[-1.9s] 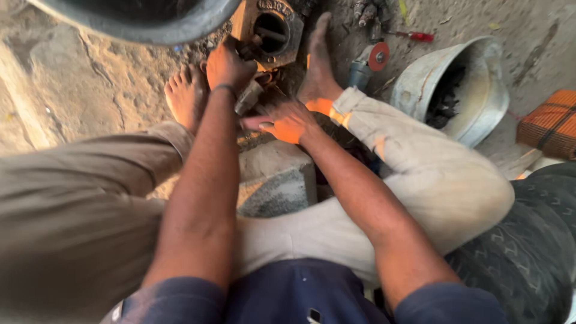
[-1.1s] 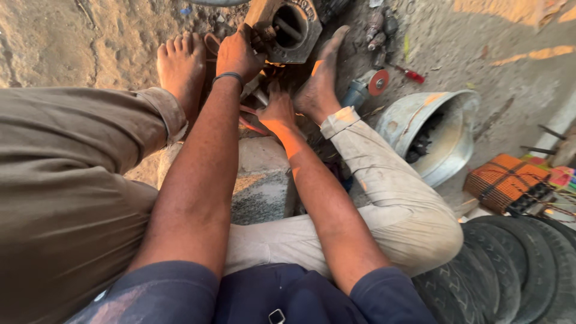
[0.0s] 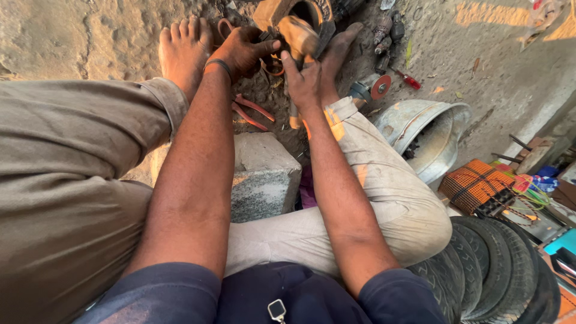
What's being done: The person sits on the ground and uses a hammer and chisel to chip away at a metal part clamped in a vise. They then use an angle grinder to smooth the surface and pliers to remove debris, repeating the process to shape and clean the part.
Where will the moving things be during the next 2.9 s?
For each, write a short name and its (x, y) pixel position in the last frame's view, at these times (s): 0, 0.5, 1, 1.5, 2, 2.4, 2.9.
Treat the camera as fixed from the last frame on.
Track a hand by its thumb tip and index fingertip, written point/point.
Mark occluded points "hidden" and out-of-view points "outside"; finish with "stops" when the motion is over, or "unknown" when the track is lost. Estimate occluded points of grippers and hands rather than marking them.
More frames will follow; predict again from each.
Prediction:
metal-handled hammer: (297, 45) (298, 43) (309, 37) (333, 34) (325, 35) (297, 44) (246, 97)
small motor shaft with commutator: (268, 38) (269, 36) (271, 28) stops
left hand: (287, 41)/(275, 42) (289, 38)/(276, 25) (288, 35)/(275, 26) (285, 33)/(272, 26) (281, 32)/(270, 27) (282, 33)/(273, 30) (277, 30)/(274, 28)
right hand: (285, 47)/(287, 59) (287, 41)/(294, 42) (297, 30)/(307, 27) (303, 27)/(308, 34) (297, 30)/(316, 22) (276, 51)/(289, 49) (268, 62)/(286, 54)

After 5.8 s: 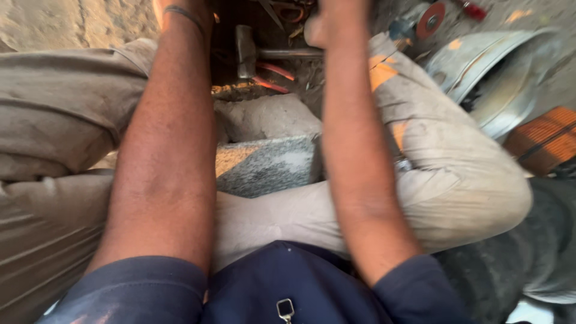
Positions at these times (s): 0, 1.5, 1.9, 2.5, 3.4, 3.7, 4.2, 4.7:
metal-handled hammer: (261, 53) (261, 53) (261, 53) (261, 53) (295, 24) outside outside outside

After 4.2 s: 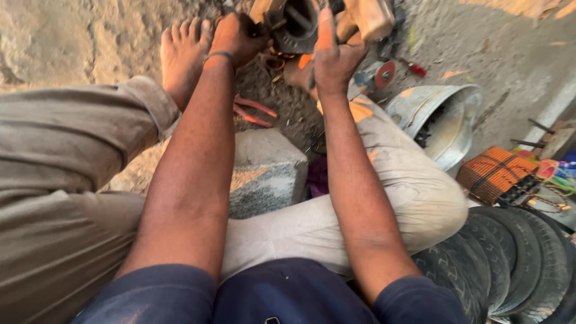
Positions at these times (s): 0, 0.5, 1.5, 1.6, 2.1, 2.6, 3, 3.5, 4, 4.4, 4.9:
metal-handled hammer: (360, 20) (381, 23) (347, 34) (380, 37) (344, 37) (349, 38) (307, 39) (301, 42) (294, 35) (269, 85) (277, 94)
small motor shaft with commutator: (265, 29) (269, 27) (271, 29) (270, 29) (267, 32) (267, 26) (252, 28) (261, 26) (255, 28) (246, 27) (281, 45)
left hand: (282, 37)/(264, 26) (286, 23)/(268, 24) (287, 37)/(272, 41) (284, 32)/(273, 43) (277, 19)/(269, 31) (284, 22)/(270, 32) (274, 20)/(264, 30) (267, 15)/(261, 33) (264, 7)/(259, 32) outside/(246, 21) (281, 25)/(261, 45)
right hand: (315, 14)/(330, 12) (341, 12)/(334, 29) (312, 27)/(341, 27) (307, 33)/(331, 35) (307, 27)/(327, 12) (325, 22)/(326, 37) (285, 45)/(297, 58) (278, 55)/(284, 62) (277, 46)/(285, 59) (239, 89)/(243, 85) (282, 44)/(284, 35)

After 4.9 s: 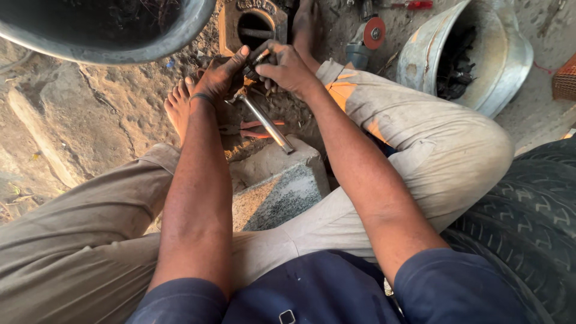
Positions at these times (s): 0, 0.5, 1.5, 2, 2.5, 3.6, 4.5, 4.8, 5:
red-handled pliers: (252, 130) (252, 130) (252, 130) (252, 130) (252, 130) (266, 114) (270, 1) (271, 7) (271, 7)
small motor shaft with commutator: (253, 63) (256, 61) (255, 38) hidden hidden outside outside outside outside
left hand: (245, 47)/(239, 71) (245, 50)/(236, 77) (237, 18)/(270, 39) unknown
right hand: (250, 62)/(253, 53) (271, 49)/(275, 46) (289, 67)/(294, 62) (265, 132)/(271, 104) (272, 117)/(262, 99) (274, 122)/(269, 107) (297, 41)/(296, 20) (298, 38)/(305, 26) (297, 35)/(306, 25)

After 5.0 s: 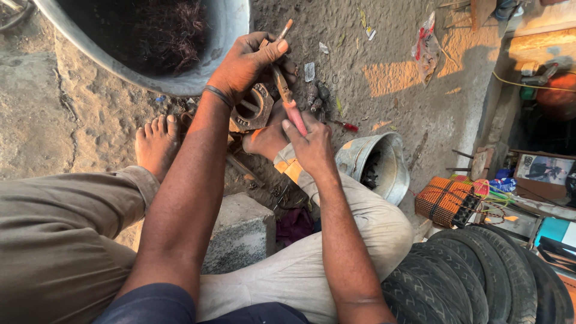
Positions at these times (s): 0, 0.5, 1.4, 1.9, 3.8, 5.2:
red-handled pliers: (290, 104) (266, 103) (247, 57) (259, 80) (264, 178) (245, 190)
small motor shaft with commutator: (277, 45) (199, 11) (202, 17) (205, 16) hidden hidden
left hand: (283, 44)/(283, 51) outside outside outside (375, 54)/(371, 42) (224, 121)/(227, 108)
right hand: (286, 123)/(292, 119) (267, 124)/(267, 117) (262, 89)/(262, 62) (264, 103)/(271, 99) (277, 197)/(279, 191) (252, 205)/(256, 191)

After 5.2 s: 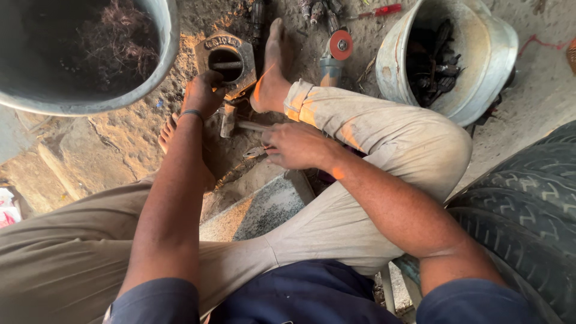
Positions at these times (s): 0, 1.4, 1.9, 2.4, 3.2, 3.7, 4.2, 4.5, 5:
red-handled pliers: (264, 150) (273, 144) stops
rusty motor armature with fan: hidden hidden hidden hidden (308, 30) (273, 22) (262, 12) (260, 11) (268, 9)

